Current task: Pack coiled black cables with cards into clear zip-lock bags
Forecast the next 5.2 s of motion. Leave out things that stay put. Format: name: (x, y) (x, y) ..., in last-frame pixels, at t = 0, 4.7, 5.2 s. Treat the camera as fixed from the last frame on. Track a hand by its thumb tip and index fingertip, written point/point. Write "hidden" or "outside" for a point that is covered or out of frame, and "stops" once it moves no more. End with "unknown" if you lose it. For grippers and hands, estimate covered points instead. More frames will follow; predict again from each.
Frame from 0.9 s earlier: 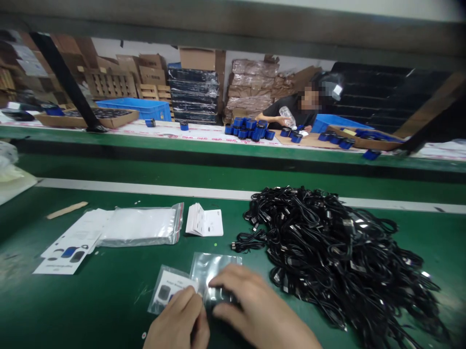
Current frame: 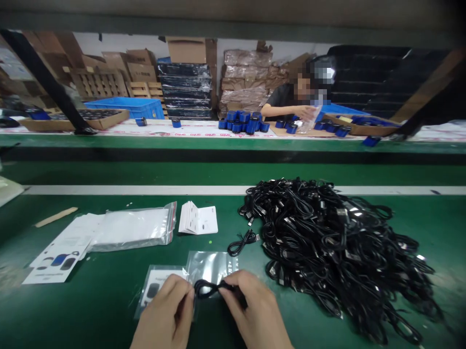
small clear zip-lock bag: (211, 270) (197, 301) (207, 292)
left hand: (191, 289)/(190, 308) (194, 316)/(210, 295) unknown
right hand: (229, 286)/(226, 291) (218, 294)/(218, 306) (203, 314)/(198, 326)

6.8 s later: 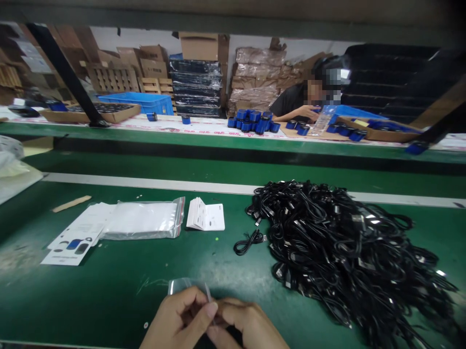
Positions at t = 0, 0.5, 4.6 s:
fanned stack of small white cards: (205, 215) (205, 215) (215, 225)
right hand: (209, 329)/(197, 332) (209, 333)/(192, 325) (208, 213)/(222, 187)

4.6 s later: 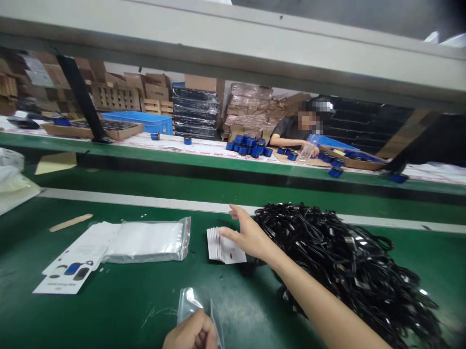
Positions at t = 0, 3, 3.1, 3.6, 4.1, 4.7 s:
coiled black USB cable: (249, 266) (249, 266) (249, 266) (250, 268) (242, 323) (235, 327)
right hand: (218, 234)/(228, 208) (248, 314)/(234, 309) (264, 281)/(246, 266) (265, 267)/(257, 268) (259, 332)/(265, 331) (250, 324)/(253, 340)

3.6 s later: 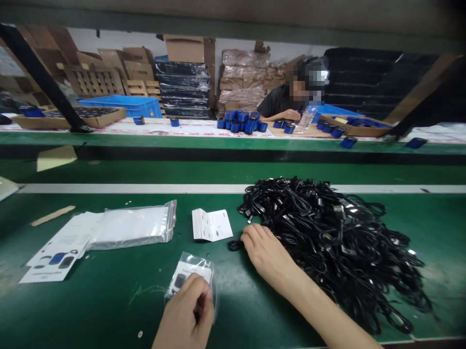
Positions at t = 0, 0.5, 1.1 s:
coiled black USB cable: (240, 243) (228, 293) (223, 296)
right hand: (251, 242)/(243, 244) (236, 303)/(242, 303) (232, 295)/(234, 309)

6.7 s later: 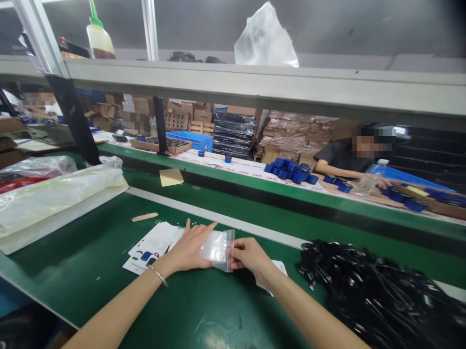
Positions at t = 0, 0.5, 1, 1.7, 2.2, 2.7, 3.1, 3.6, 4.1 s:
bunch of small clear zip-lock bags: hidden (219, 247) (230, 242) outside (284, 347) (277, 340) (277, 342) (284, 343) (280, 341)
left hand: (216, 257)/(217, 229) (210, 261)/(216, 226) (211, 262)/(215, 228) (223, 273)/(223, 233) outside/(276, 324) outside/(262, 295) (271, 322)/(265, 327) (268, 313)/(266, 323) (249, 290)/(248, 299)
right hand: (224, 245)/(223, 244) (215, 244)/(217, 243) (230, 239)/(229, 241) outside outside/(310, 342) outside/(301, 317) outside outside outside

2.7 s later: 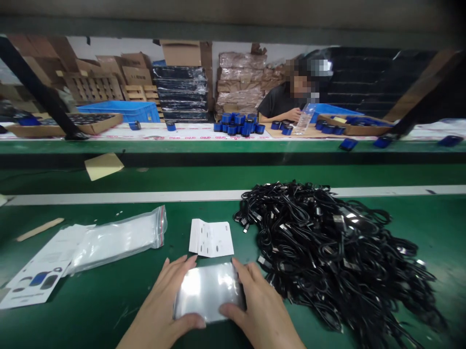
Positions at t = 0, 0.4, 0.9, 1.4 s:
bunch of small clear zip-lock bags: (208, 292) (203, 297) stops
left hand: (191, 308)/(194, 260) (197, 283)/(192, 289) (186, 281)/(189, 288) (161, 271)/(171, 275)
right hand: (232, 307)/(231, 262) (232, 303)/(233, 308) (232, 305)/(233, 316) (235, 303)/(234, 295)

